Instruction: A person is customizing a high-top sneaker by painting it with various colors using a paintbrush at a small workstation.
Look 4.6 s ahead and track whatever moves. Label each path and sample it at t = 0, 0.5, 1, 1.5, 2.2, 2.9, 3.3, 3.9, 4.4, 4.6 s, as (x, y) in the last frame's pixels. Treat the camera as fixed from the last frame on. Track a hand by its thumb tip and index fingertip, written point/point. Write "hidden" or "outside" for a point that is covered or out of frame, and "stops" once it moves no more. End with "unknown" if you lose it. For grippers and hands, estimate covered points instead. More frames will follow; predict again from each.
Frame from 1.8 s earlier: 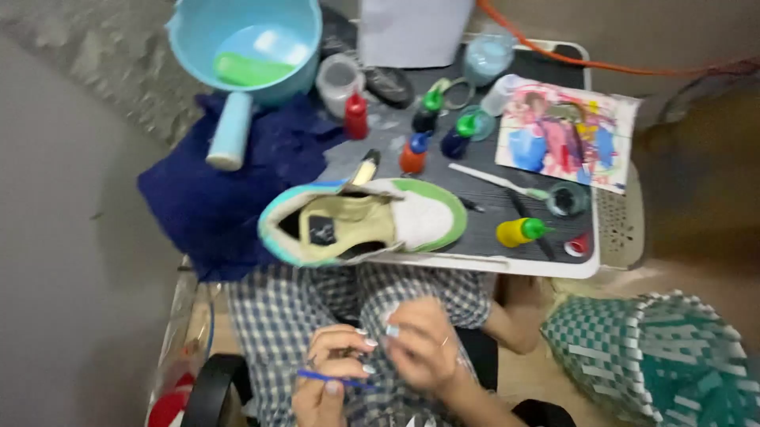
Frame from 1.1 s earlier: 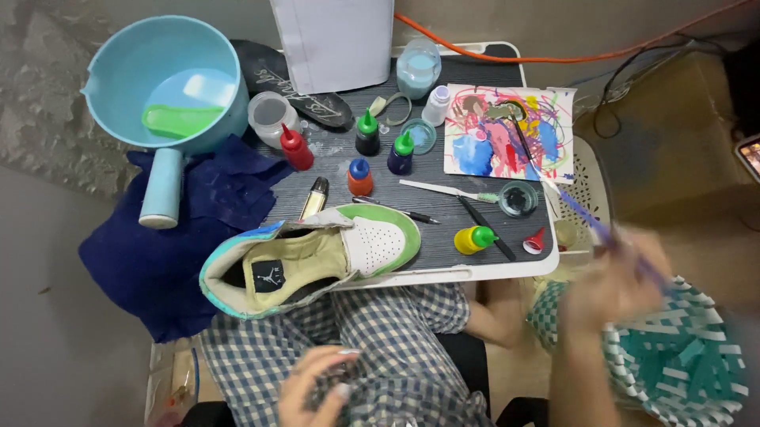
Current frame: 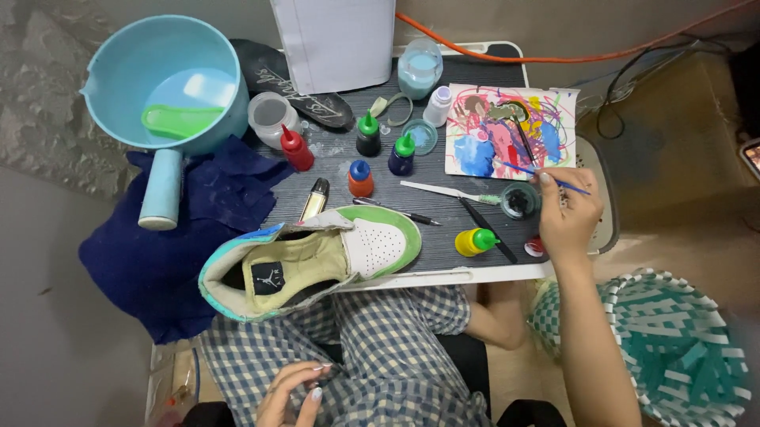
blue paintbrush: (544, 177) (538, 178) (538, 179) (549, 168) (545, 169) (571, 129) (456, 47) (551, 149) (555, 159) (546, 163)
left hand: (318, 383)/(323, 370) (301, 368)/(304, 358) (281, 352)/(281, 344) (286, 350)/(281, 340) (287, 347)/(283, 337) (286, 347)/(283, 338) (286, 345)/(283, 336) (289, 347)/(284, 345) stops
right hand: (547, 173)/(538, 176) (540, 174)/(526, 177) (544, 173)/(529, 177) (554, 165)/(536, 169) (556, 165)/(540, 169) (568, 120)/(555, 120) (455, 42)/(455, 61) (557, 139)/(544, 146) (555, 152)/(543, 158) (554, 154)/(541, 159)

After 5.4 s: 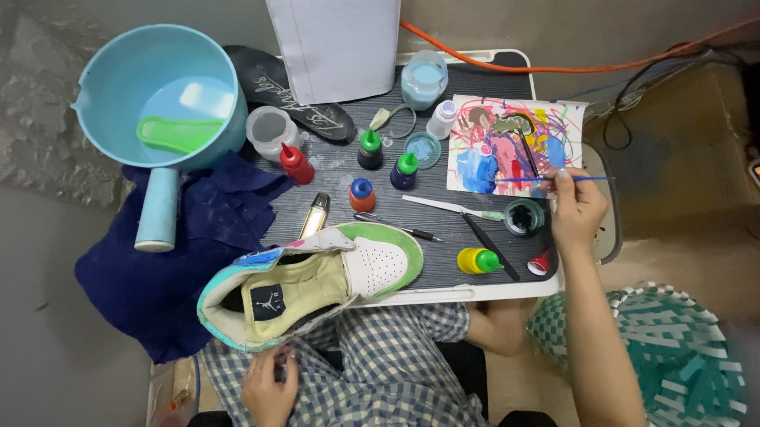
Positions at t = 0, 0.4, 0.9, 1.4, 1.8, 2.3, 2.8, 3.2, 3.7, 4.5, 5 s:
blue paintbrush: (551, 179) (552, 175) (556, 174) (548, 176) (552, 176) (552, 176) (542, 174) (543, 177) (560, 174) (562, 275) (516, 332)
left hand: (287, 355)/(282, 351) (288, 358)/(281, 350) (287, 356)/(283, 350) (287, 357)/(282, 351) (287, 356)/(282, 350) (288, 357)/(284, 348) (287, 356)/(284, 347) (286, 356)/(283, 347) (287, 356)/(283, 348) (218, 411)/(213, 382) (235, 416)/(208, 376)
right hand: (563, 171)/(550, 176) (563, 169)/(548, 173) (564, 169)/(549, 172) (559, 171)/(545, 174) (559, 172)/(546, 177) (560, 172)/(544, 176) (553, 171)/(538, 174) (553, 171)/(539, 176) (580, 168)/(567, 174) (616, 276)/(592, 273) (548, 336)/(538, 334)

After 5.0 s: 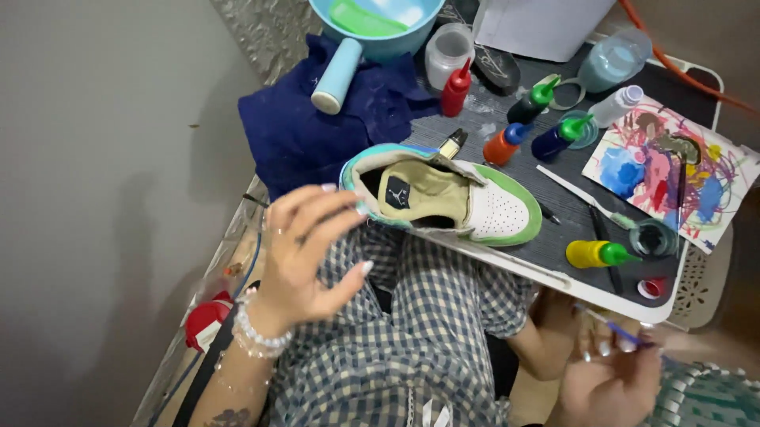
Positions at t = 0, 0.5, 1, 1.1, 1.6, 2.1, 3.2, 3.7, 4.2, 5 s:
blue paintbrush: (617, 330) (592, 353) (617, 399) (623, 406) (615, 377) (588, 303) (577, 312) (600, 276) (533, 355) (487, 334)
painted high-top sneaker: (439, 196) (443, 199) (445, 192) (450, 202) (445, 262) (462, 242) (445, 249) (444, 253) (420, 257) (414, 254)
left hand: (367, 258)/(362, 211) (431, 254)/(430, 211) (443, 188)/(433, 208) (438, 188)/(430, 198) (447, 217)/(443, 234) (459, 211)/(484, 181) (400, 264)/(353, 221) (428, 293)/(382, 242) (402, 312)/(356, 263) (404, 302)/(365, 256)
right hand: (656, 345)/(644, 339) (626, 368)/(619, 358) (651, 426)/(651, 412) outside/(659, 422) (631, 396)/(630, 383) (598, 326)/(599, 313) (587, 332)/(588, 323) (611, 300)/(614, 291) (550, 375)/(542, 362) (498, 351)/(497, 338)

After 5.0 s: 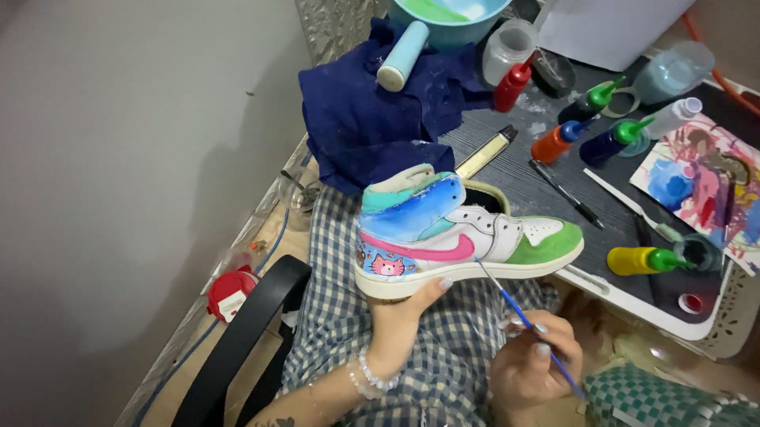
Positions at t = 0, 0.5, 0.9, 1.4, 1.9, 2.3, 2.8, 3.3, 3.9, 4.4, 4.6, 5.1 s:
blue paintbrush: (528, 325) (520, 327) (504, 319) (494, 321) (495, 317) (499, 312) (499, 311) (493, 316) (505, 316) outside outside outside
painted high-top sneaker: (457, 240) (459, 244) (457, 242) (457, 243) (456, 243) (457, 243) (457, 243) (457, 243) (458, 245) (439, 252) stops
left hand: (449, 283)/(409, 235) (441, 289)/(400, 243) (445, 291)/(409, 246) (445, 291)/(411, 248) (443, 291)/(407, 246) (443, 294)/(402, 247) (442, 294)/(400, 246) (444, 292)/(406, 245) (441, 293)/(406, 250) (431, 285)/(377, 237) (432, 283)/(375, 239) (425, 285)/(380, 247)
right hand: (540, 343)/(539, 331) (534, 350)/(531, 332) (516, 345)/(513, 331) (504, 344)/(501, 330) (503, 341)/(501, 333) (505, 338)/(504, 329) (503, 335)/(505, 326) (499, 337)/(497, 329) (517, 345)/(515, 336) outside outside outside

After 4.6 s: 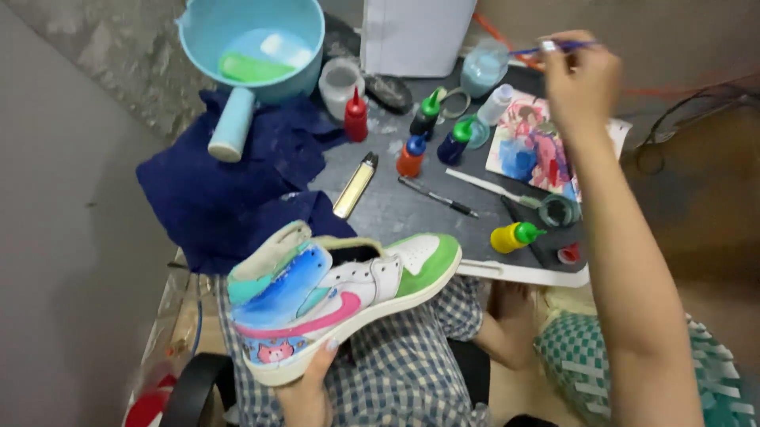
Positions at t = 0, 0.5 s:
blue paintbrush: (549, 49) (551, 27)
right hand: (548, 43)/(545, 45) (557, 17)/(546, 32)

